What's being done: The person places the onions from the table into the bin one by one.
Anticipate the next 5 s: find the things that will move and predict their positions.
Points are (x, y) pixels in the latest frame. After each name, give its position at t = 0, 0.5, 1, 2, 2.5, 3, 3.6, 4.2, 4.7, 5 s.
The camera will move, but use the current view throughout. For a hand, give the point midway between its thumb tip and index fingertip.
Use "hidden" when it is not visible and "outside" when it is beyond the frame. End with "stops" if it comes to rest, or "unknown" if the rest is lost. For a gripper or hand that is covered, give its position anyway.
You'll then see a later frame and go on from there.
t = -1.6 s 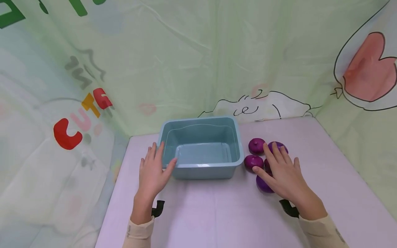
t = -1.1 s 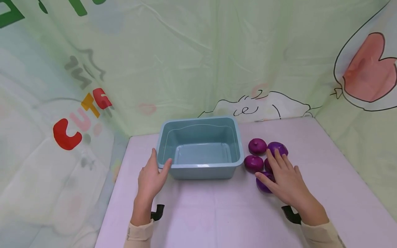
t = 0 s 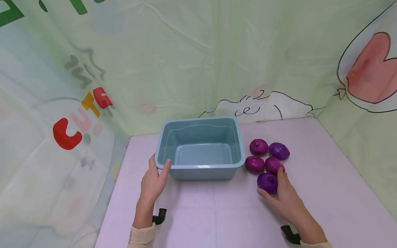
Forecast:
violet onion: (268, 183) (265, 182) (259, 183) (267, 176) (265, 146) (244, 124) (205, 127) (183, 128) (176, 129) (174, 132)
right hand: (278, 177) (274, 182) (267, 179) (275, 174) (273, 144) (252, 122) (212, 126) (190, 129) (185, 130) (184, 133)

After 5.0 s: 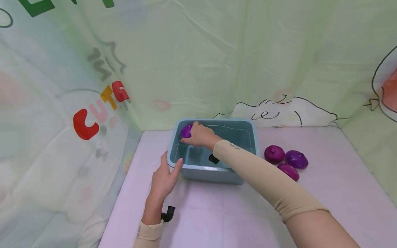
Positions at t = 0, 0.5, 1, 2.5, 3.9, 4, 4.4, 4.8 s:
violet onion: (188, 132) (186, 133) (186, 133) (195, 154) stops
right hand: (198, 133) (196, 134) (195, 135) (196, 140) (221, 137) (225, 137) (249, 138) (270, 143)

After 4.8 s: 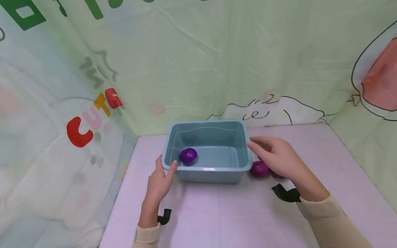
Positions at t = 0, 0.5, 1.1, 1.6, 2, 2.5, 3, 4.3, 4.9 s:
magenta onion: (277, 174) (277, 174) (277, 174) (278, 169) (276, 171) (275, 172) (277, 172) (265, 140) (233, 129)
right hand: (258, 141) (280, 149) (292, 161) (290, 165) (284, 167) (283, 170) (285, 170) (273, 137) (240, 127)

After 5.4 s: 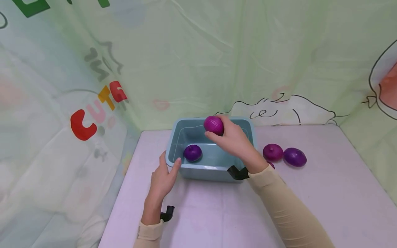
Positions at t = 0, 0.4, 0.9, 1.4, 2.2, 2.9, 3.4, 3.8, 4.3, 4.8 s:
magenta onion: (215, 126) (198, 124) (188, 125) (184, 127) (182, 127) (215, 154) stops
right hand: (219, 126) (204, 126) (197, 128) (193, 128) (191, 128) (190, 128) (191, 129) (192, 136) (202, 132) (216, 122)

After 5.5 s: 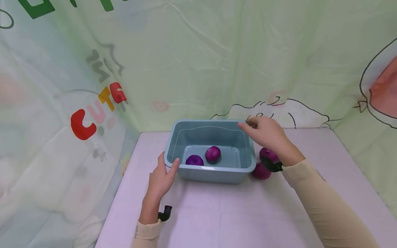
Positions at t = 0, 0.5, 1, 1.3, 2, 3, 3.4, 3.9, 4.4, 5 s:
magenta onion: (261, 172) (261, 172) (261, 172) (261, 172) (262, 169) (260, 170) (266, 168) (274, 157) (269, 143) (239, 128)
right hand: (251, 123) (273, 131) (281, 150) (279, 159) (271, 165) (267, 170) (274, 168) (281, 155) (277, 141) (246, 127)

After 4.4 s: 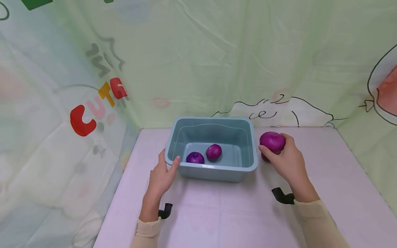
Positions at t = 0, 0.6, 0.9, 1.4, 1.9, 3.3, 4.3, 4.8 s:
magenta onion: (272, 143) (242, 127) (224, 121) (206, 121) (192, 122) (183, 129) (189, 145) (189, 145)
right hand: (280, 140) (248, 126) (232, 121) (214, 121) (200, 124) (192, 132) (193, 128) (192, 135)

